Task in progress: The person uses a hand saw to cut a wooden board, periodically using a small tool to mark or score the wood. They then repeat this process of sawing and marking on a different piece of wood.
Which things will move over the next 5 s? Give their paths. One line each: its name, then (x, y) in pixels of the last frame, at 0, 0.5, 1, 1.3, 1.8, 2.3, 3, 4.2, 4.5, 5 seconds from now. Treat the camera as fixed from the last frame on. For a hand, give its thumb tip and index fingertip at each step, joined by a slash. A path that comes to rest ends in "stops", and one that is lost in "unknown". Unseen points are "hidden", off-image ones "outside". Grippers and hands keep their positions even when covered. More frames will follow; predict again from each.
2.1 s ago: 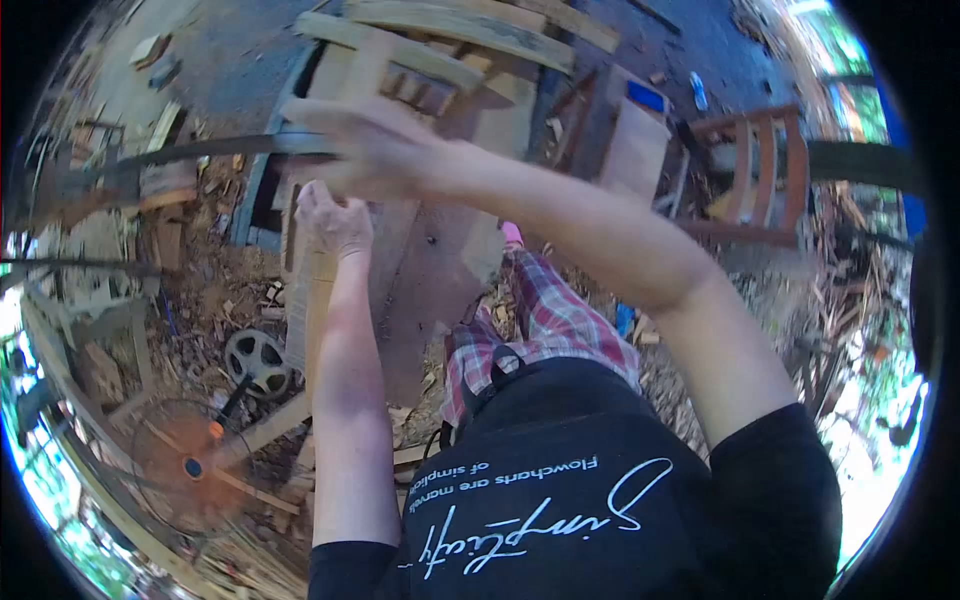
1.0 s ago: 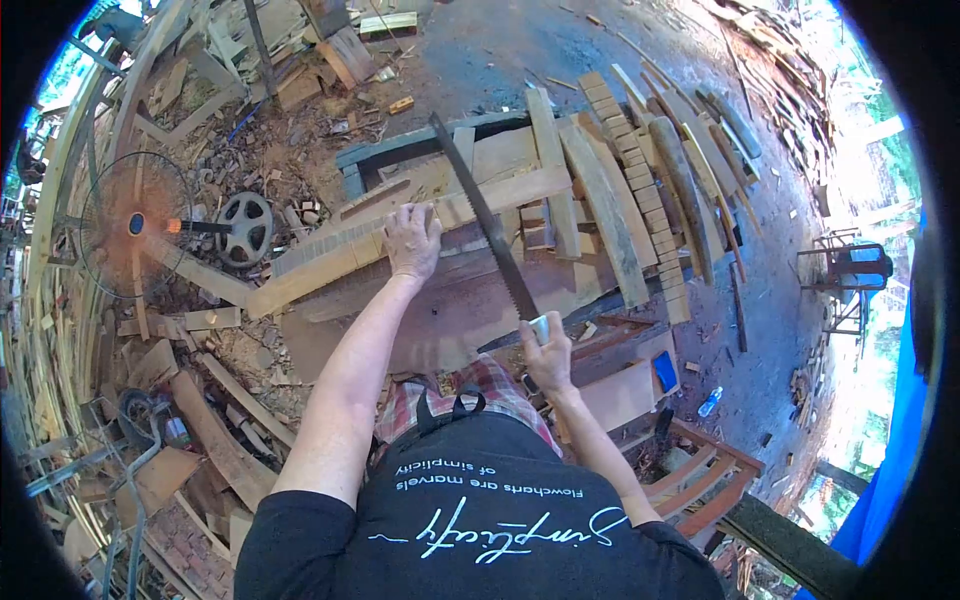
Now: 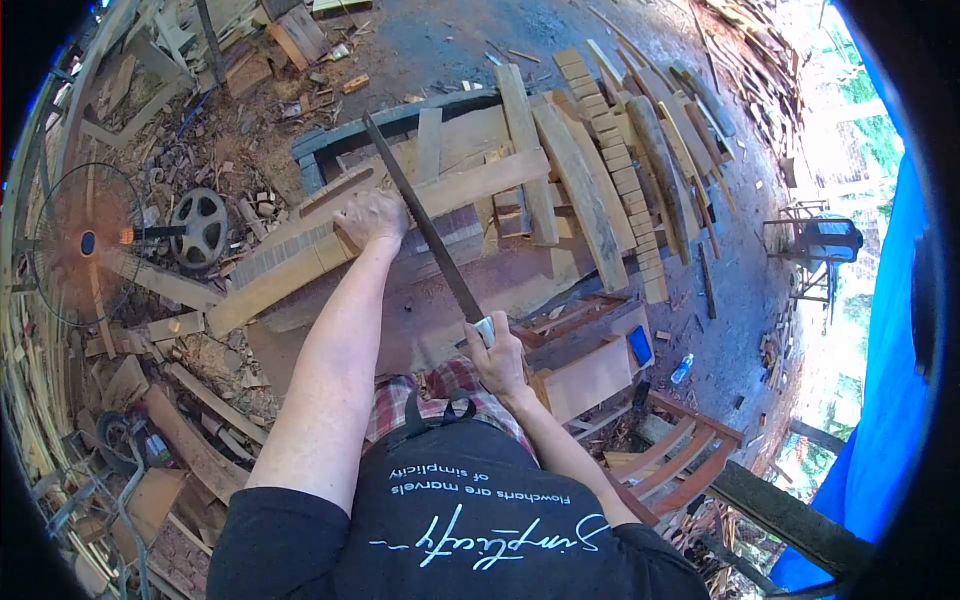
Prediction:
hand saw with long dark blade: (432, 237) (422, 221) (431, 246) (409, 201) (415, 214) (419, 219) (424, 234) (422, 228) (412, 207) (406, 192)
right hand: (469, 328)/(485, 327) (450, 301)/(470, 299) (469, 342)/(481, 339) (441, 282)/(455, 281) (453, 291)/(468, 294) (463, 312)/(477, 311) (469, 334)/(485, 332) (458, 302)/(474, 299) (435, 264)/(453, 263) (435, 265)/(453, 266)

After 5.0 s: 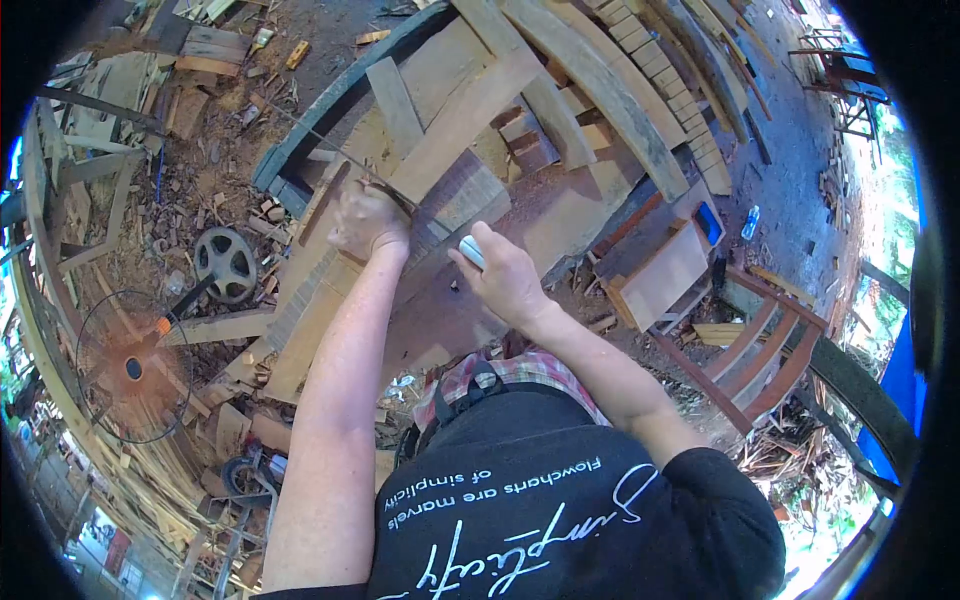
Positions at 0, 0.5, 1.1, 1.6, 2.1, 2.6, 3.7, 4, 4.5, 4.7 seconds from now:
hand saw with long dark blade: (390, 190) (388, 192) (531, 254) (492, 203) (452, 237) (480, 218) (424, 280) (385, 247) (389, 237) (411, 255)
long curved wooden board with saw cuts: (378, 207) (378, 202) (368, 218) (353, 253) (351, 258) (413, 193) (428, 170) (424, 173) (422, 179) (422, 180)
left hand: (367, 190)/(366, 192) (363, 185)/(363, 189) (334, 176)/(341, 171) (278, 327)/(277, 326) (345, 309)/(306, 294) (412, 237)/(372, 221) (351, 219)/(350, 223) stops
right hand: (461, 260)/(481, 252) (466, 259)/(484, 247) (591, 372)/(604, 372) (558, 332)/(572, 331) (534, 355)/(551, 352) (547, 326)/(561, 328) (486, 344)/(500, 330) (453, 307)/(470, 301) (471, 328)/(484, 322) (486, 340)/(501, 333)

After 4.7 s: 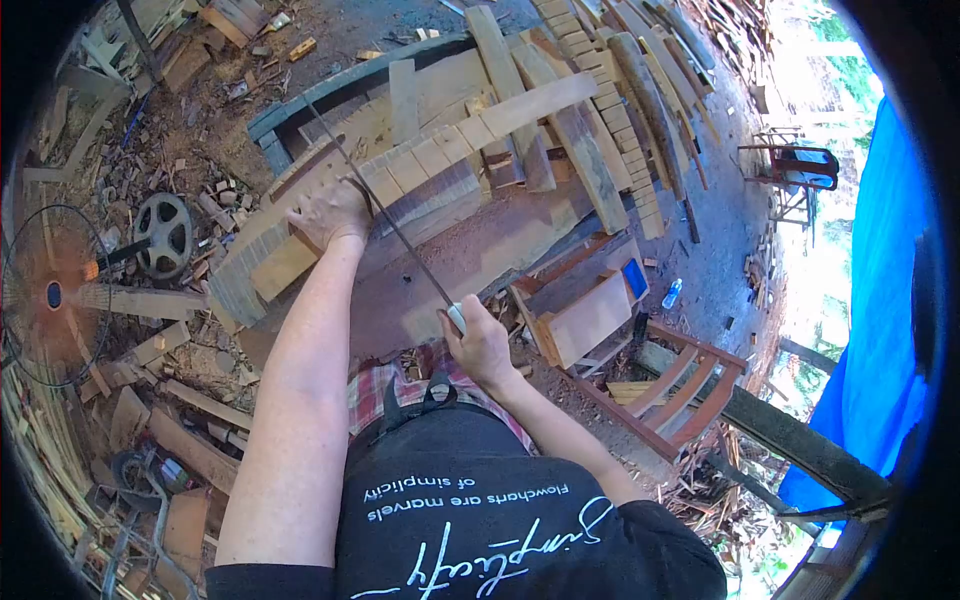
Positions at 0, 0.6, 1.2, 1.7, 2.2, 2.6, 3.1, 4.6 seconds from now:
hand saw with long dark blade: (390, 220) (365, 187) (376, 200) (380, 206) (391, 220) (372, 194) stops
right hand: (442, 317)/(458, 311) (416, 281)/(433, 277) (425, 298)/(443, 295) (431, 306)/(448, 306) (442, 322)/(459, 319) (410, 281)/(429, 280) (410, 281)/(429, 272) (418, 283)/(434, 274)

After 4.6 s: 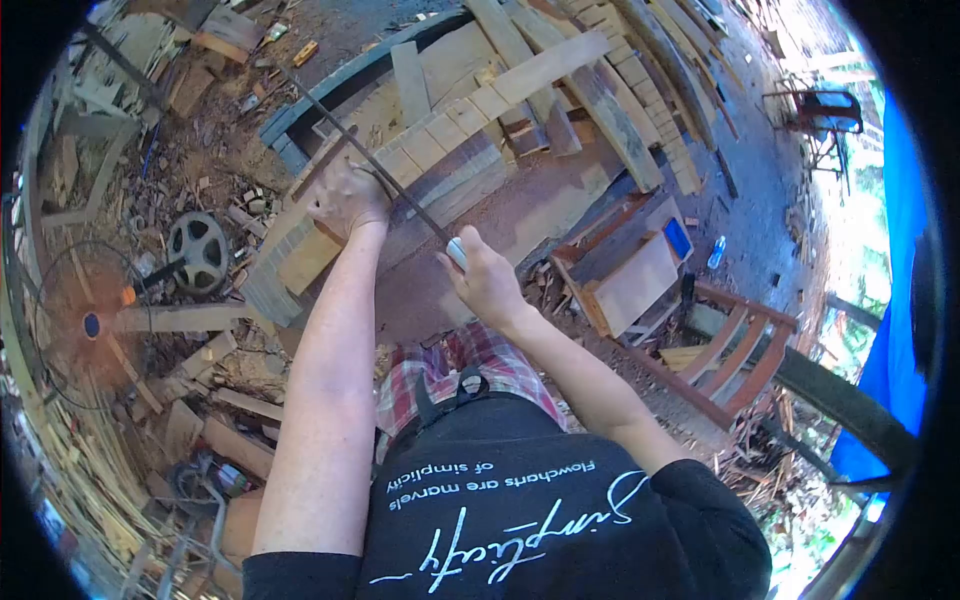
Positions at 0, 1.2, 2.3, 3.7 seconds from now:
hand saw with long dark blade: (384, 175) (439, 240) (417, 212) hidden
right hand: (449, 262)/(464, 251) (505, 342)/(520, 335) (478, 307)/(495, 298) unknown

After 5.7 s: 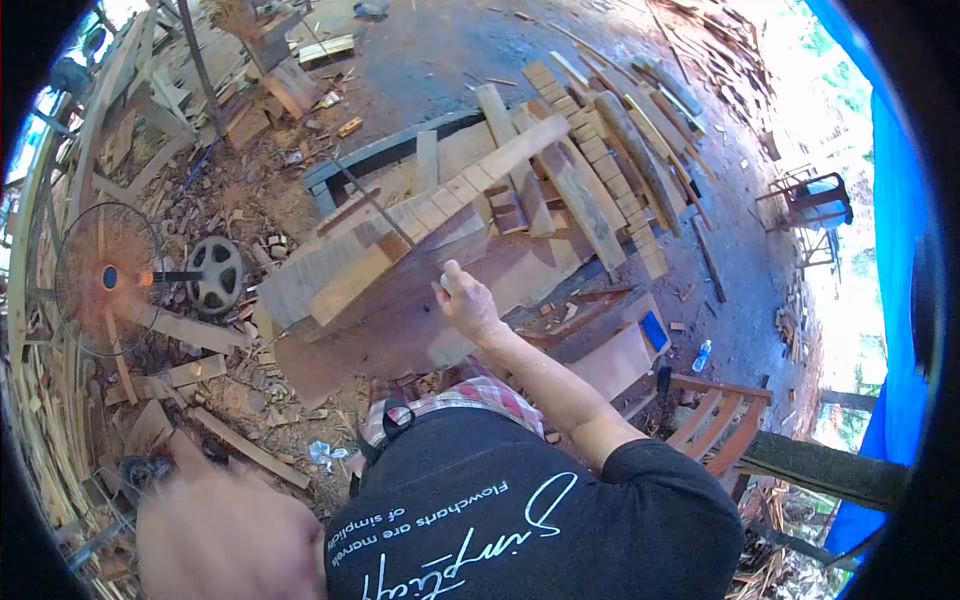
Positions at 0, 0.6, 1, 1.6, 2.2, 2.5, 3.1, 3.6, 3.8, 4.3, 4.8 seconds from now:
hand saw with long dark blade: (402, 234) (387, 217) (423, 259) (402, 234) (402, 232) (424, 258) (399, 228) (400, 226) (437, 273) (435, 269) (429, 260)
left hand: (211, 563)/(204, 566) (385, 248)/(379, 242) (385, 247)/(381, 241) (388, 246)/(382, 243) (386, 250)/(381, 243) (390, 251)/(383, 244) stops
right hand: (435, 286)/(447, 274) (433, 287)/(447, 279) (476, 336)/(488, 326) (450, 302)/(460, 291) (451, 304)/(463, 295) (482, 337)/(492, 323) (444, 297)/(455, 282) (442, 294)/(457, 286) (488, 346)/(500, 334) (487, 341)/(498, 327) (478, 329)/(487, 317)

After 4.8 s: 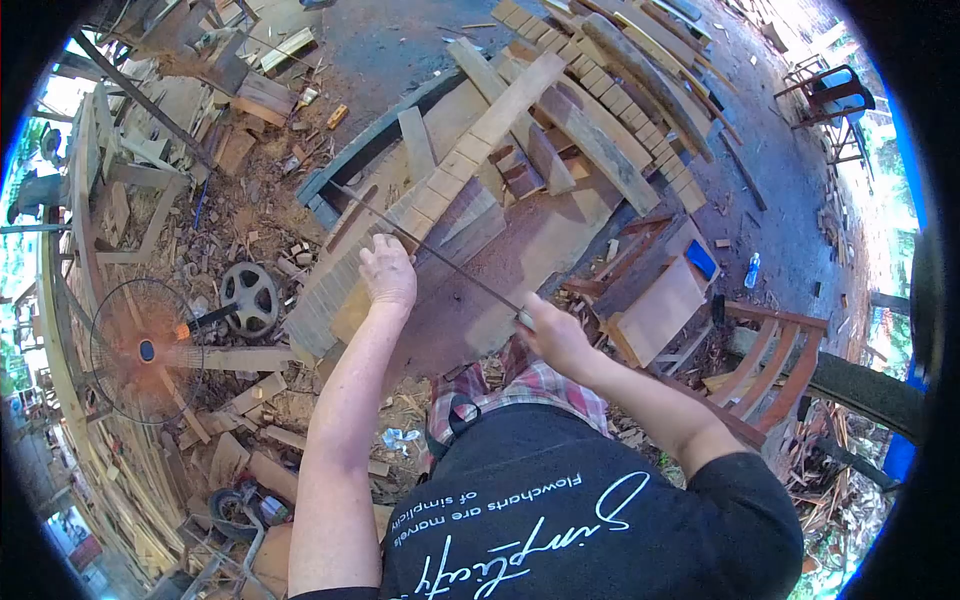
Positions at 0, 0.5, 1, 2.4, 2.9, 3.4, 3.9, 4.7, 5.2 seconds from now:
hand saw with long dark blade: (442, 258) (431, 251) (408, 239) (415, 245) (495, 286) (460, 236) (512, 195) (525, 203) (516, 213)
left hand: (408, 259)/(390, 246) (408, 258)/(390, 248) (409, 257)/(390, 245) (406, 256)/(390, 247) (395, 254)/(384, 239) (393, 285)/(371, 259) (393, 281)/(371, 260) (396, 279)/(386, 267) (386, 272)/(368, 256)
right hand: (511, 320)/(518, 305) (492, 308)/(500, 293) (471, 294)/(478, 277) (475, 297)/(483, 283) (585, 364)/(593, 351) (541, 326)/(548, 310) (567, 273)/(573, 272) (583, 295)/(587, 292) (573, 291)/(579, 285)

